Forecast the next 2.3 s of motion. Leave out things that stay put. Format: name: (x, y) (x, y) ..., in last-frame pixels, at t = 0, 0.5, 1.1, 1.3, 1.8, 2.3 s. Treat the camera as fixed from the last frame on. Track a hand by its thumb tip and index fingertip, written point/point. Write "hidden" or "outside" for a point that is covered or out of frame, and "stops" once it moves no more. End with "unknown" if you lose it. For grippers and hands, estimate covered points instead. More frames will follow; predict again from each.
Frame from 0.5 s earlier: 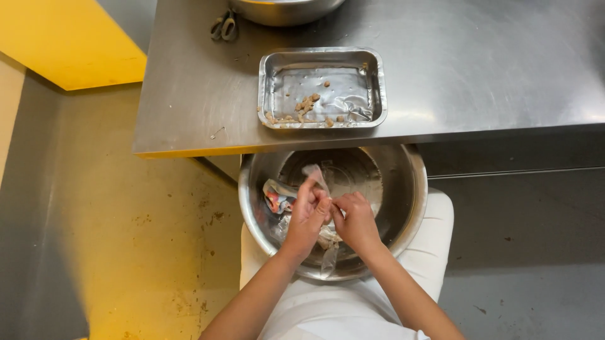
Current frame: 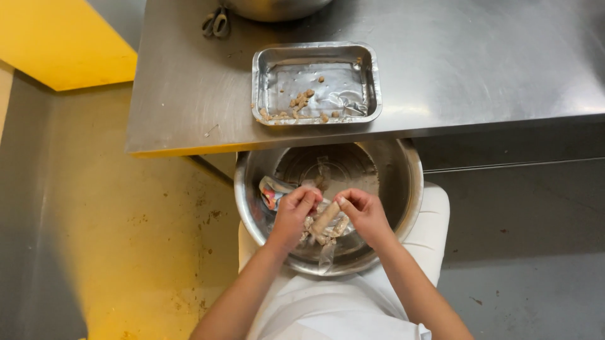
sausage in clear plastic casing: (326, 216) (329, 204) (325, 209) (342, 201) (339, 194) (328, 200)
left hand: (318, 192)/(324, 201) (295, 184)/(297, 174) (227, 134)/(220, 132) (232, 143)/(230, 138) (252, 156)/(254, 153) (286, 170)/(291, 164)
right hand: (338, 199)/(335, 197) (346, 199)/(344, 196) (337, 203)/(337, 203) (348, 197)/(348, 196) (349, 186)/(347, 183) (339, 191)/(336, 189)

